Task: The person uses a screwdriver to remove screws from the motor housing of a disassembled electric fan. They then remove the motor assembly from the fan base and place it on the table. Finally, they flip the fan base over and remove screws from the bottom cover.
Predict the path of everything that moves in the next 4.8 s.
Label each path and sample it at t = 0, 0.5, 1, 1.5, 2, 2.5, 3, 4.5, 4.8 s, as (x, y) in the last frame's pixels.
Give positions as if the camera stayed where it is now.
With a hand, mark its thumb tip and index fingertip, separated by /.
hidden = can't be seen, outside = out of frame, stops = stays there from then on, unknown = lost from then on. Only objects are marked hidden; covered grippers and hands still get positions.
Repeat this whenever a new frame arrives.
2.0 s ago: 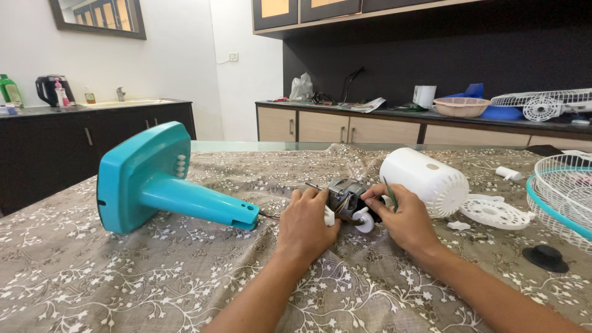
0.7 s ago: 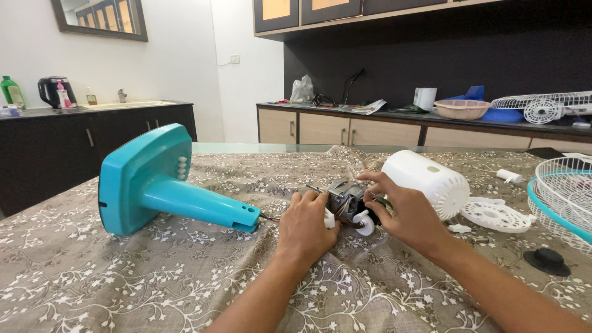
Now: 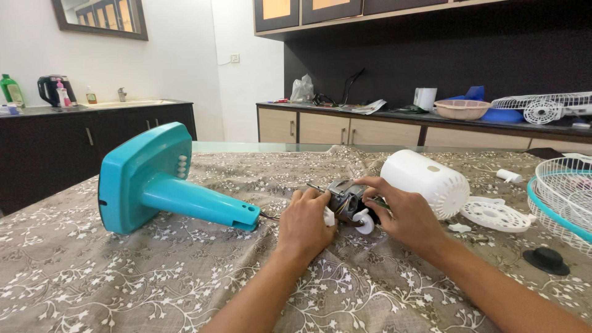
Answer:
green-handled screwdriver: (379, 201) (380, 200) (381, 204) (381, 203) (382, 201) (385, 197) (380, 206) (374, 196) (368, 194)
right hand: (367, 205)/(360, 178) (365, 202)/(356, 180) (367, 208)/(354, 191) (367, 205)/(367, 199) (367, 205)/(366, 198) (367, 206)/(375, 200) (367, 208)/(366, 200) (363, 202)/(363, 198) (364, 200)/(367, 195)

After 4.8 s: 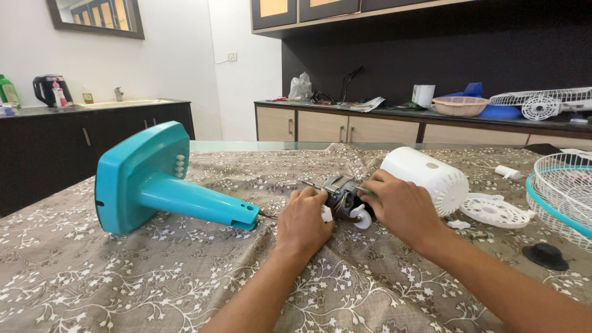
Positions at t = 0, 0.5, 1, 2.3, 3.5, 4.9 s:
green-handled screwdriver: (367, 191) (372, 189) (407, 187) (386, 205) stops
right hand: (363, 198)/(366, 193) (361, 197)/(369, 190) (409, 199)/(398, 181) (388, 212)/(391, 206) (383, 215)/(392, 204) (385, 213)/(397, 205)

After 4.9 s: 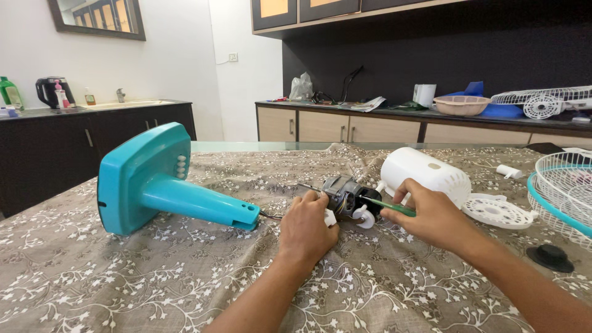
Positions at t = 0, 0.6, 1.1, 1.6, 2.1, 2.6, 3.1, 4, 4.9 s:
green-handled screwdriver: (389, 205) (390, 205) (386, 201) (391, 201) (387, 201) (392, 204) (385, 199) (366, 208) (392, 208)
left hand: (334, 225)/(325, 202) (333, 225)/(325, 203) (335, 227)/(325, 200) (333, 225)/(324, 198) (334, 225)/(325, 199) (336, 218)/(314, 198) stops
right hand: (386, 214)/(399, 205) (387, 212)/(398, 205) (392, 202)/(400, 209) (401, 209)/(399, 201) (394, 198)/(397, 209) (394, 213)/(401, 203) (388, 197)/(400, 201) (367, 205)/(381, 217) (390, 215)/(405, 210)

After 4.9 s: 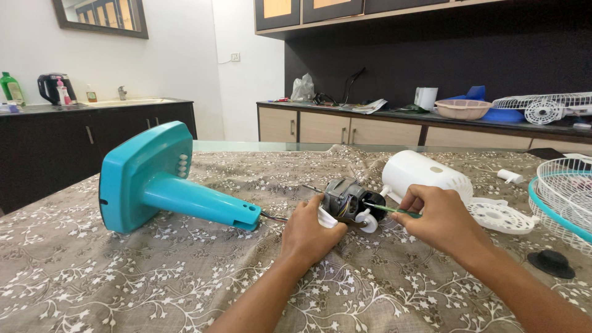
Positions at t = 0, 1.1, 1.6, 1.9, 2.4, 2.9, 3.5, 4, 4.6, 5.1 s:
green-handled screwdriver: (392, 210) (390, 212) (380, 207) (391, 212) (388, 209) (389, 205) (391, 204) (389, 207) (383, 204) (382, 207)
right hand: (391, 217)/(406, 213) (385, 222)/(398, 213) (391, 214)/(390, 218) (388, 226)/(400, 208) (393, 203)/(393, 223) (386, 209)/(400, 208) (386, 209)/(399, 204) (387, 211)/(404, 208) (387, 207)/(396, 221) (386, 211)/(392, 223)

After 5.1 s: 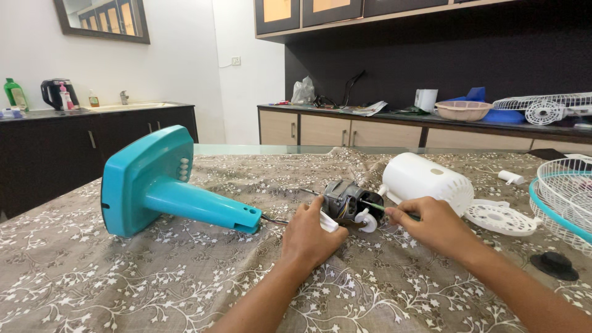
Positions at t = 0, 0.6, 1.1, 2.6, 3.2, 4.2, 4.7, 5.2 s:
green-handled screwdriver: (383, 209) (390, 210) (395, 202) (391, 208) (390, 207) (381, 208) stops
left hand: (342, 232)/(316, 196) (343, 211)/(322, 206) (348, 219)/(319, 199) (332, 217)/(319, 194) (330, 217)/(317, 191) stops
right hand: (387, 212)/(393, 225) (385, 218)/(391, 217) (400, 208)/(402, 201) (392, 212)/(397, 210) (387, 212)/(393, 207) (390, 213)/(385, 213) (382, 216)/(385, 208) (379, 210)/(381, 205)

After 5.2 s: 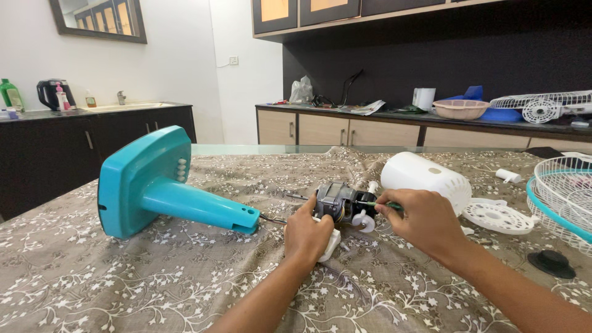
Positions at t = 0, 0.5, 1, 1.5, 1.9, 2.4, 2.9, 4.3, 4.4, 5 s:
green-handled screwdriver: (381, 204) (381, 206) (384, 205) (382, 206) (375, 206) (373, 208) (389, 207) (370, 227) (374, 224) (398, 217)
left hand: (324, 218)/(311, 193) (325, 219)/(311, 194) (325, 219)/(313, 195) (322, 221)/(312, 196) (324, 220)/(312, 193) (326, 218)/(311, 194) (302, 198)/(304, 206) (305, 209)/(303, 208) (308, 207)/(306, 207) (320, 201)/(317, 200)
right hand: (377, 210)/(379, 205) (377, 211)/(382, 209) (383, 210)/(382, 203) (382, 211)/(377, 205) (380, 209)/(379, 206) (383, 209)/(380, 218) (369, 213)/(393, 227) (345, 257)/(351, 219) (358, 247)/(359, 214) (376, 218)/(385, 201)

